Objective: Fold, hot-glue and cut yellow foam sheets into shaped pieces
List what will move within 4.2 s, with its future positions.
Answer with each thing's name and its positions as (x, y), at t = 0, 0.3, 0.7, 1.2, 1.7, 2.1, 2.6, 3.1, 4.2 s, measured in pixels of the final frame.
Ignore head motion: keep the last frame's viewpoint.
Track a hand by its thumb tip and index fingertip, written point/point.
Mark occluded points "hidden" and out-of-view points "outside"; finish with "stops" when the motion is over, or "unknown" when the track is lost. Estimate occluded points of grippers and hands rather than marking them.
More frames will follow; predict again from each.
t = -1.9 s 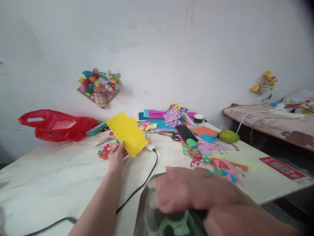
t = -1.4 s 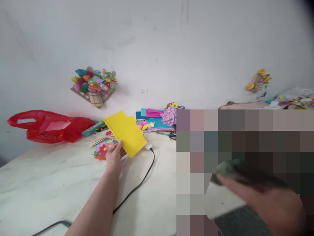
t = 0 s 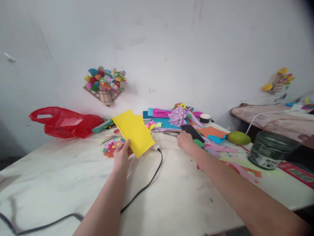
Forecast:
black-handled scissors: (174, 134) (172, 132) (176, 131) (167, 125) (157, 134) (156, 136) (172, 142) (174, 141) (165, 145)
right hand: (180, 140)/(179, 140) (179, 136)/(177, 137) (181, 129)/(181, 130) (171, 130)/(172, 132) (165, 140)/(163, 137) (163, 137)/(158, 140) (178, 146)/(176, 145) (174, 145)/(174, 140) (171, 144)/(170, 140)

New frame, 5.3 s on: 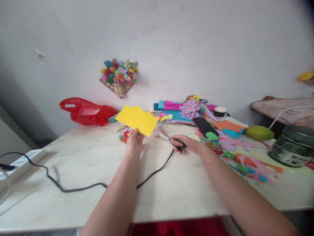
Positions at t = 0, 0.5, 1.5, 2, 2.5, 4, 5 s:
yellow foam sheet: (137, 119) (137, 120) (140, 120) (141, 120) (141, 119) (141, 120) (143, 122)
black-handled scissors: (171, 140) (162, 139) (158, 141) (158, 141) (158, 142) (158, 142) (162, 143)
right hand: (171, 142)/(173, 145) (161, 143)/(166, 146) (158, 144)/(160, 149) (157, 144)/(160, 148) (157, 145)/(159, 149) (157, 145)/(160, 148) (161, 145)/(160, 148)

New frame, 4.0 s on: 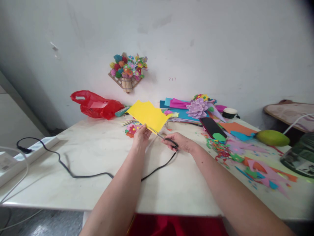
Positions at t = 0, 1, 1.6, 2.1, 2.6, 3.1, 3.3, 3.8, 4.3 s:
yellow foam sheet: (148, 115) (150, 117) (150, 118) (150, 118) (151, 120) stops
right hand: (163, 142)/(165, 145) (167, 141)/(165, 145) (166, 142)/(166, 145) (166, 142)/(165, 144) (168, 142)/(166, 144) stops

